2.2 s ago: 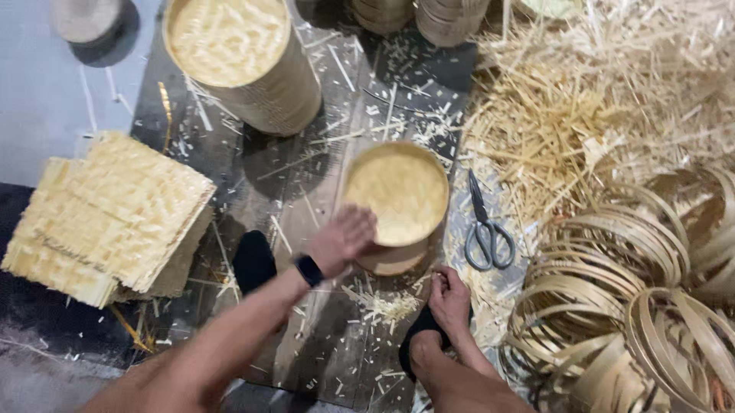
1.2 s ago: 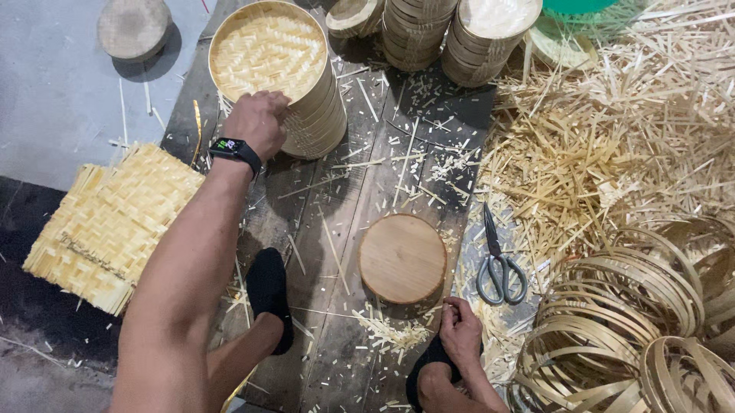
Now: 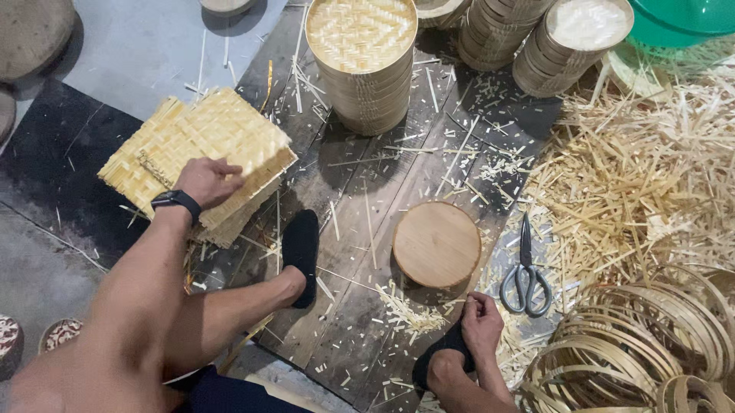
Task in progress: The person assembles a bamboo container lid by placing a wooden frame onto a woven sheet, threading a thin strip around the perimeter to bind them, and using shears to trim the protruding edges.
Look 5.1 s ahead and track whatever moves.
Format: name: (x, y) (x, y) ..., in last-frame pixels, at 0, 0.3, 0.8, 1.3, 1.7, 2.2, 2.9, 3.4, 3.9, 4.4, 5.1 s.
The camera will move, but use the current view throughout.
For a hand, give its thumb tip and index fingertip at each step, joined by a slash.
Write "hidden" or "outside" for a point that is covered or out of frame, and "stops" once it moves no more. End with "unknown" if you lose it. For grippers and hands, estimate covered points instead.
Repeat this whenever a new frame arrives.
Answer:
woven bamboo sheet: (220, 149) (212, 117) (214, 130) (226, 157) (224, 158) (225, 155) (399, 181) (440, 249) (439, 248) (440, 244) (435, 246)
left hand: (243, 179)/(238, 172) (204, 138)/(203, 136) (209, 161)/(206, 164) (208, 171)/(199, 174) (203, 188)/(176, 198) (217, 180)/(173, 194) (340, 186)/(330, 190) (400, 236)/(390, 231) (399, 235)/(393, 232) (416, 277)/(395, 276) (413, 289)/(411, 294)
right hand: (470, 299)/(471, 295) (471, 297)/(471, 294) (470, 296)/(469, 294) (471, 296)/(470, 293) (472, 297)/(472, 294) (470, 297)/(469, 296) (487, 284)/(479, 279) (470, 270)/(475, 273) stops

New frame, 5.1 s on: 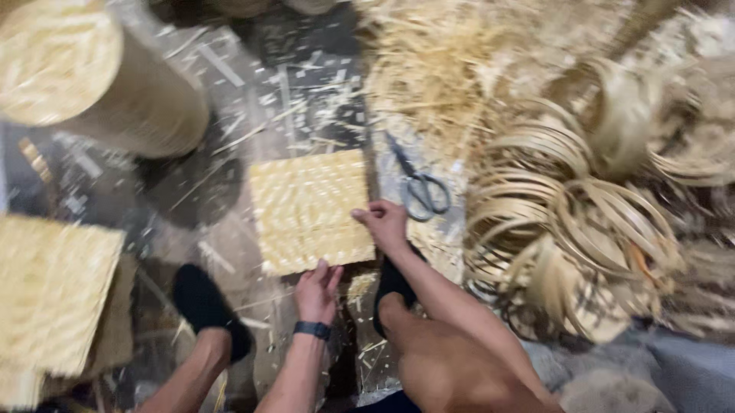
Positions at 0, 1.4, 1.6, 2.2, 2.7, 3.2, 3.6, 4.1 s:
woven bamboo sheet: (312, 211) (288, 239) stops
curved bamboo rim strip: hidden (572, 124) outside (578, 220) outside (382, 411) (331, 299) (335, 302)
orange tie string: hidden (497, 160) (325, 115) (399, 60) (449, 22) stops
left hand: (321, 263)/(322, 267) (534, 219)/(533, 194) (360, 162)/(364, 150) (507, 269)/(515, 241) (340, 230)/(367, 292) (290, 227)/(318, 278) (224, 201)/(254, 207) (247, 199)/(246, 229)
right hand: (354, 213)/(364, 210) (588, 213)/(582, 209) (729, 242)/(721, 235) (541, 270)/(545, 258) (366, 324)/(376, 307) (312, 281)/(323, 271) (401, 182)/(374, 186) (381, 179)/(390, 209)

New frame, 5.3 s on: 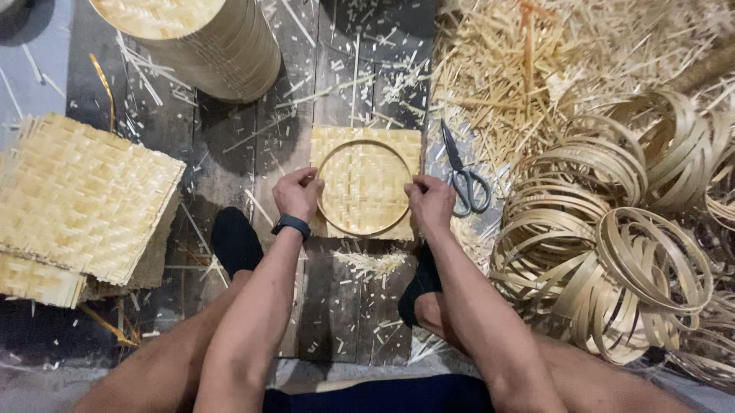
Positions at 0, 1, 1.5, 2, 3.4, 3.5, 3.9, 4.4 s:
woven bamboo sheet: (365, 184) (368, 187) (367, 182) (367, 171) (398, 138) (387, 151) (382, 168) (386, 157)
curved bamboo rim strip: (364, 188) (366, 186) (368, 189) (368, 188) (390, 178) (378, 188) stops
left hand: (318, 181)/(312, 170) (324, 185)/(315, 180) (324, 187)/(316, 182) (325, 189)/(316, 186) (375, 141)/(374, 135) stops
right hand: (408, 185)/(416, 177) (411, 183)/(418, 179) (413, 186)/(418, 184) (411, 181)/(416, 180) (353, 238)/(359, 197) (382, 200)/(398, 192) (418, 182)/(416, 189) (421, 173)/(427, 173)

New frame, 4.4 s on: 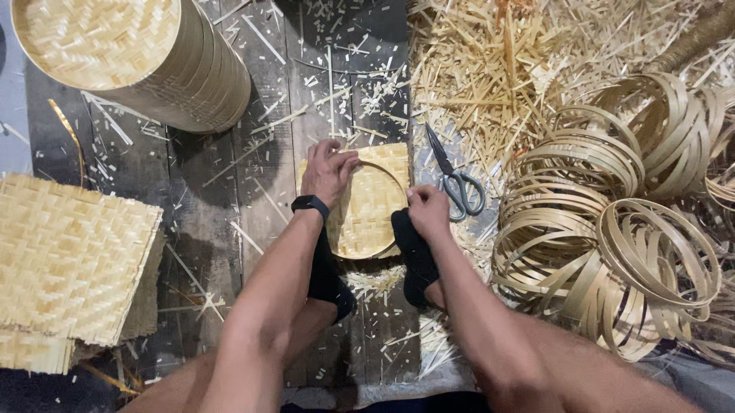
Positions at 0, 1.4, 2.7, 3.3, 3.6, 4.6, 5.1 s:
woven bamboo sheet: (361, 203) (368, 193) (359, 205) (356, 206) (360, 206) (358, 179) (375, 253)
curved bamboo rim strip: (365, 209) (368, 202) (359, 207) (357, 208) (361, 203) (366, 178) (360, 209)
round wooden mold with block base: hidden hidden hidden hidden hidden (364, 192) (360, 209)
left hand: (355, 160)/(354, 154) (355, 154)/(354, 153) (355, 155)/(350, 156) (357, 153)/(346, 158) (329, 146)/(313, 138) (340, 194)/(327, 171) (352, 243)/(339, 224)
right hand: (408, 186)/(416, 184) (331, 244)/(332, 222) (369, 156)/(369, 158) (376, 150)/(378, 166) (335, 140)/(339, 151) (515, 167)/(530, 170) (448, 206)/(468, 187)

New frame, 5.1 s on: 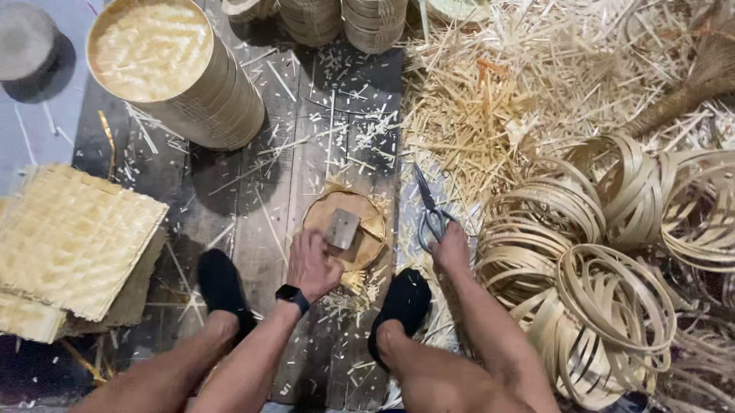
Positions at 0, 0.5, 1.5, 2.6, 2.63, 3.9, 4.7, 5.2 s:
woven bamboo sheet: (354, 273) (353, 173) (305, 224) (321, 207) (322, 207) (326, 218) (340, 210) (354, 205)
curved bamboo rim strip: (345, 232) (351, 216) (345, 228) (353, 232) (354, 232) (355, 237) (352, 240) (349, 236)
round wooden mold with block base: (345, 232) (351, 216) (346, 228) (354, 233) (355, 233) (356, 238) (353, 240) (349, 236)
dark metal shears: (432, 212) (434, 227) (424, 237) (414, 230) (415, 228) (405, 226) stops
left hand: (334, 261)/(324, 243) (365, 230)/(347, 194) (362, 243)/(341, 203) (357, 255)/(362, 213) (357, 255)/(362, 213) (361, 251)/(361, 213) (362, 246)/(377, 227) (360, 250)/(337, 211)
right hand: (431, 242)/(450, 226) (419, 259)/(436, 254) (410, 248)/(430, 263) (422, 236)/(437, 235) (417, 235)/(433, 232) (418, 233)/(429, 230) (414, 234)/(432, 237) (410, 237)/(433, 224)

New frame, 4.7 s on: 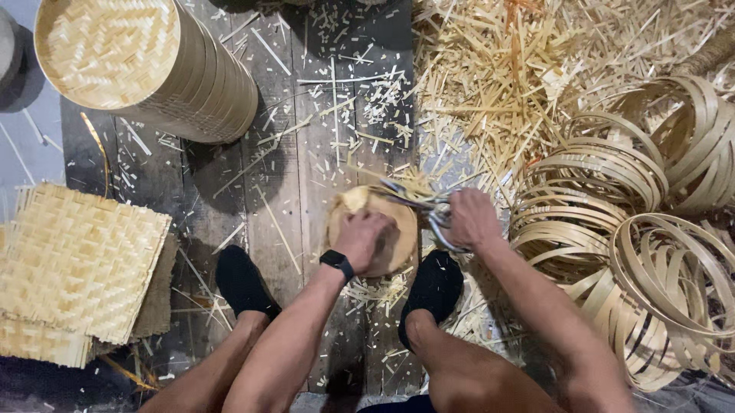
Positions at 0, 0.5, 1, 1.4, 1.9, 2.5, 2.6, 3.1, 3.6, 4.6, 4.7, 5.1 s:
woven bamboo sheet: (356, 200) (370, 193) (394, 201) (407, 202) hidden hidden hidden hidden hidden hidden hidden hidden
dark metal shears: (432, 208) (431, 207) (426, 205) (434, 205) (425, 209) (425, 206) (440, 210) (470, 195) stops
left hand: (384, 236)/(398, 217) (382, 243)/(353, 202) (372, 245)/(369, 202) (382, 239)/(369, 193) (383, 245)/(371, 202) (369, 251)/(385, 216) (363, 257)/(384, 219) (372, 203)/(360, 180) (394, 203)/(381, 196) (331, 232)/(329, 223) (342, 255)/(342, 246) (347, 259)/(349, 255)
right hand: (441, 215)/(462, 217) (437, 221)/(463, 204) (434, 218)/(455, 203) (444, 219)/(463, 204) (447, 222)/(456, 201) (444, 220)/(447, 203) (456, 216)/(464, 212) (452, 227)/(482, 219) (411, 229)/(418, 232) (408, 239)/(406, 245) (404, 242)/(404, 252) (401, 243)/(402, 253)

